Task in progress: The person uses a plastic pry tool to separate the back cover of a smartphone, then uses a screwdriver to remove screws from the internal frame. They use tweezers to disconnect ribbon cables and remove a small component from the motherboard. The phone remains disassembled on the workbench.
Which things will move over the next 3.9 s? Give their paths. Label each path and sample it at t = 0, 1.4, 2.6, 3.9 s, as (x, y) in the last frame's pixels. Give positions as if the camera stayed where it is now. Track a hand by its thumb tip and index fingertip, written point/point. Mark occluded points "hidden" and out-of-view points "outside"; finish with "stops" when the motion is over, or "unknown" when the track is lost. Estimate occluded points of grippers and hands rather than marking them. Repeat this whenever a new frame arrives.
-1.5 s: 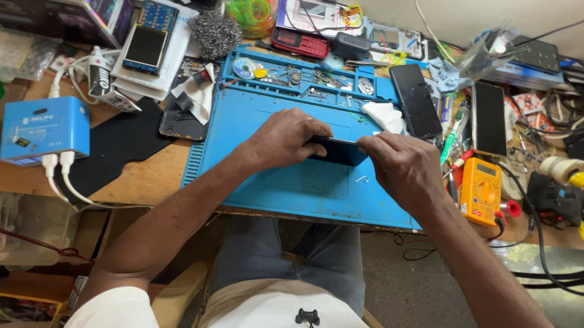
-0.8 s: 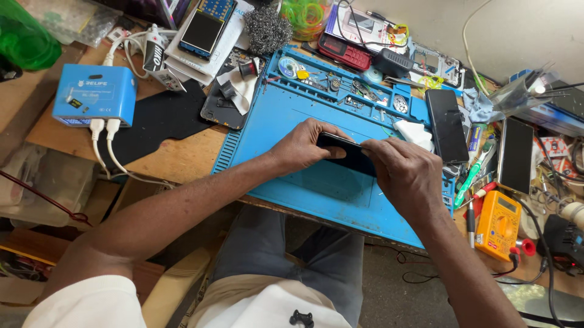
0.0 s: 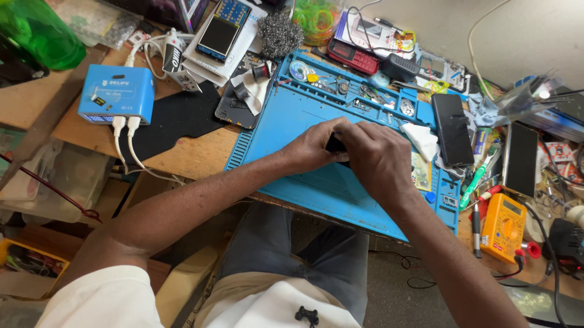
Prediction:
black smartphone: (336, 145) (378, 158) (377, 154) (389, 157)
left hand: (350, 159)/(354, 141) (386, 161)/(392, 148) (393, 156)/(394, 145) (392, 169)/(400, 141)
right hand: (343, 141)/(342, 132) (406, 161)/(417, 159) (419, 159)/(418, 147) (417, 159)/(416, 148)

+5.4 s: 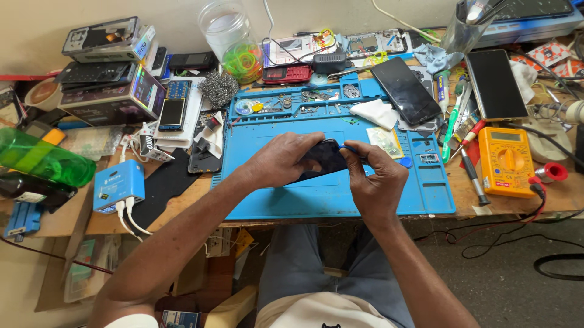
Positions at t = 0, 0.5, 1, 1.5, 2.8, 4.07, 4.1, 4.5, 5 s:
black smartphone: (318, 161) (315, 157) (305, 152) (311, 154) (326, 168) (319, 163) (319, 163) (326, 158) (330, 156)
left hand: (318, 169)/(323, 140) (314, 165)/(320, 147) (310, 160)/(308, 141) (315, 159)/(313, 141) (325, 175)/(330, 152) (321, 169)/(321, 146) (321, 169)/(321, 146) (325, 166)/(329, 132) (326, 164)/(333, 133)

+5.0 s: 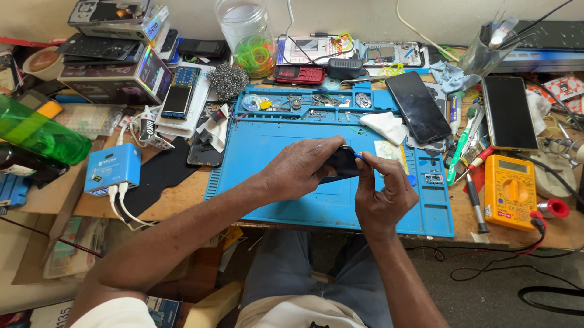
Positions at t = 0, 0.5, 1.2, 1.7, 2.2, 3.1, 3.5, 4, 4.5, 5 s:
black smartphone: (336, 165) (346, 172) (343, 168) (341, 172) (345, 175) (335, 169) (334, 165) (335, 133) (305, 143) (297, 142)
blue plastic pry pick: (359, 156) (385, 150) (366, 159) (368, 165) (370, 166) (362, 164) (389, 161) (380, 170) stops
left hand: (331, 172)/(342, 142) (339, 181)/(351, 161) (334, 177)/(343, 155) (331, 174)/(346, 163) (335, 174)/(346, 166) (318, 176)/(323, 158) (319, 170)/(322, 159) (320, 143)/(325, 125) (283, 144)/(308, 122) (286, 145)/(302, 126)
right hand: (358, 159)/(366, 156) (383, 154)/(394, 151) (364, 164)/(372, 158) (369, 168)/(377, 162) (372, 169)/(378, 162) (366, 164)/(365, 157) (392, 159)/(393, 145) (332, 165)/(333, 145) (315, 174)/(313, 141) (314, 170)/(306, 145)

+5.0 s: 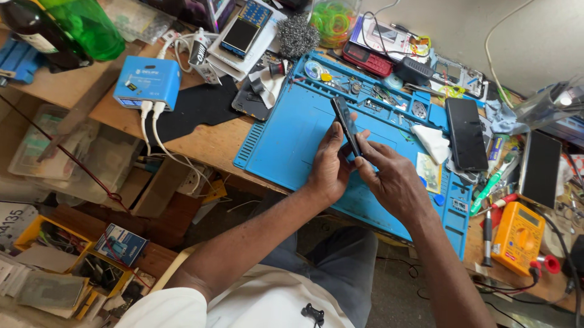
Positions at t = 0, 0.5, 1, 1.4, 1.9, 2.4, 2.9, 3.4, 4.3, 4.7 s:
black smartphone: (347, 128) (362, 138) (366, 138) (368, 136) (372, 140) (369, 139) (369, 141) (369, 141) (370, 141) (349, 141)
dark phone back cover: (349, 127) hidden hidden hidden hidden hidden hidden hidden (394, 147) (389, 140)
left hand: (333, 126)/(350, 114) (369, 142)/(347, 103) (375, 147)/(350, 102) (380, 176)/(348, 101) (379, 183)/(352, 103) (378, 180)/(352, 103) (375, 186)/(356, 104) (382, 187)/(358, 105) (365, 184)/(362, 108) (345, 136)/(359, 133)
right hand: (358, 161)/(357, 134) (387, 183)/(374, 152) (381, 190)/(378, 151) (380, 191)/(378, 149) (384, 189)/(382, 157) (383, 158)/(382, 130) (383, 160)/(380, 129) (379, 158)/(381, 130) (402, 121)/(403, 87) (400, 130)/(405, 92)

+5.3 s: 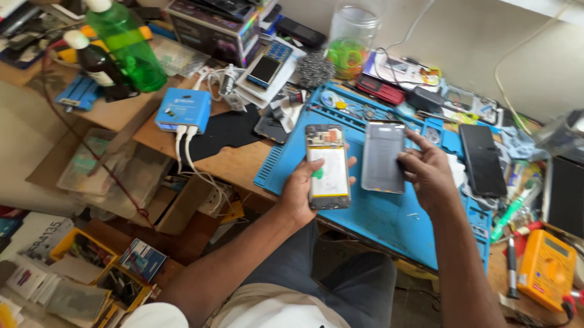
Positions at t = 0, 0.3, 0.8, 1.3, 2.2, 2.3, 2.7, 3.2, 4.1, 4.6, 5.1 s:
black smartphone: (328, 167) (296, 171) (282, 150) (252, 152) (377, 168) (381, 170) (388, 179) (367, 178) stops
dark phone back cover: (383, 157) (321, 134) (304, 129) stops
black and silver screwdriver: (512, 265) (512, 265) (512, 265) (512, 265) (512, 265) (512, 265) (512, 265) (512, 265) (512, 265) (500, 288) (438, 269)
left hand: (323, 161)/(334, 140) (285, 154)/(305, 145) (264, 141)/(278, 124) (249, 159)/(241, 140) (365, 178)/(364, 158) (369, 181)/(366, 156) (330, 188)/(336, 172) (324, 189)/(335, 162) (327, 191)/(335, 164) (376, 262)/(397, 249) (384, 259)/(395, 248)
right hand: (401, 154)/(404, 131) (330, 140)/(338, 119) (439, 233)/(448, 220) (470, 290)/(477, 280) (363, 225)/(419, 190) (367, 217)/(418, 182) (400, 218)/(421, 172) (424, 193)/(435, 166) (532, 237)/(539, 224) (497, 323)/(491, 298) (427, 279)/(433, 271)

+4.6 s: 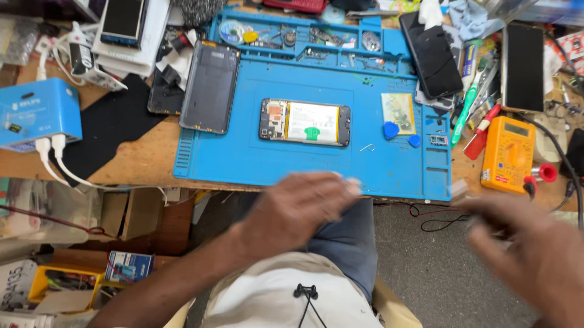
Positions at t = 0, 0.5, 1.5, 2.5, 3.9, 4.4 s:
black and silver screwdriver: (465, 193) (400, 207) (367, 118) (362, 117) (350, 112) (353, 112)
left hand: (337, 215)/(354, 196) (347, 204)/(356, 189) (310, 142)/(324, 122) (308, 141)/(322, 119) (347, 139)/(363, 74) (346, 136)/(355, 79)
right hand: (467, 224)/(458, 202) (393, 213)/(396, 204) (356, 125)/(381, 86) (339, 126)/(363, 90) (344, 122)/(351, 80) (348, 122)/(355, 87)

